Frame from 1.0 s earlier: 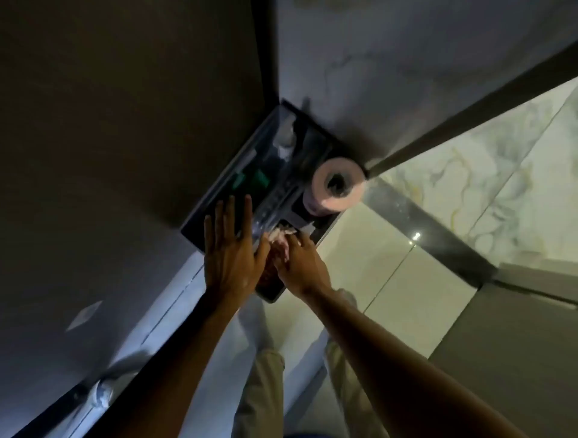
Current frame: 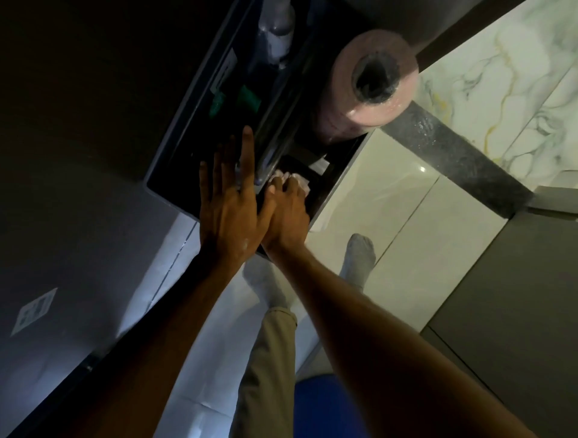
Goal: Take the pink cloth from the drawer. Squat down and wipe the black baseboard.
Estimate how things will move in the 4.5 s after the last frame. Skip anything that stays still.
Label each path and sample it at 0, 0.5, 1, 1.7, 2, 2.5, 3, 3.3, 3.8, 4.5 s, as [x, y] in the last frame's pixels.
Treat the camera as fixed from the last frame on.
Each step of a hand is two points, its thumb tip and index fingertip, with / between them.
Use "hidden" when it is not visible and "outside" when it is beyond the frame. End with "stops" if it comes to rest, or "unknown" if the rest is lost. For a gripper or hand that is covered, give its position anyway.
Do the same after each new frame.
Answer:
pink checked cloth: [290, 182] [322, 234] [497, 141] [428, 127] [406, 133] [392, 130] [393, 127] [394, 99] [391, 120] [439, 125]
left hand: [279, 186]/[239, 134] [261, 319]/[238, 294] [463, 201]/[442, 169] [373, 185]/[374, 162] stops
right hand: [252, 199]/[273, 178] [348, 273]/[344, 243] [495, 162]/[491, 152] [416, 144]/[428, 125] [397, 157]/[402, 136] [395, 148]/[393, 128] [394, 148]/[391, 129] [390, 127]/[392, 106] [389, 143]/[389, 123] [422, 139]/[434, 120]

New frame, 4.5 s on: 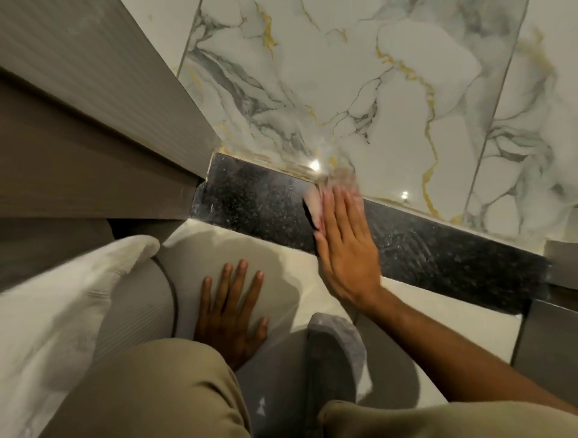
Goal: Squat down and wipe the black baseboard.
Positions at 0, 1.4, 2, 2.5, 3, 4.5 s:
pink checked cloth: [331, 195] [385, 241] [413, 226] [393, 246] [409, 254] [237, 233]
left hand: [261, 315]/[255, 274] [274, 314]/[271, 273] [287, 313]/[295, 273] [283, 314]/[293, 272] [284, 315]/[295, 273] [242, 324]/[226, 282]
right hand: [311, 225]/[321, 188] [380, 264]/[387, 230] [391, 268]/[407, 237] [379, 284]/[385, 249] [398, 293]/[414, 261] [253, 279]/[229, 248]

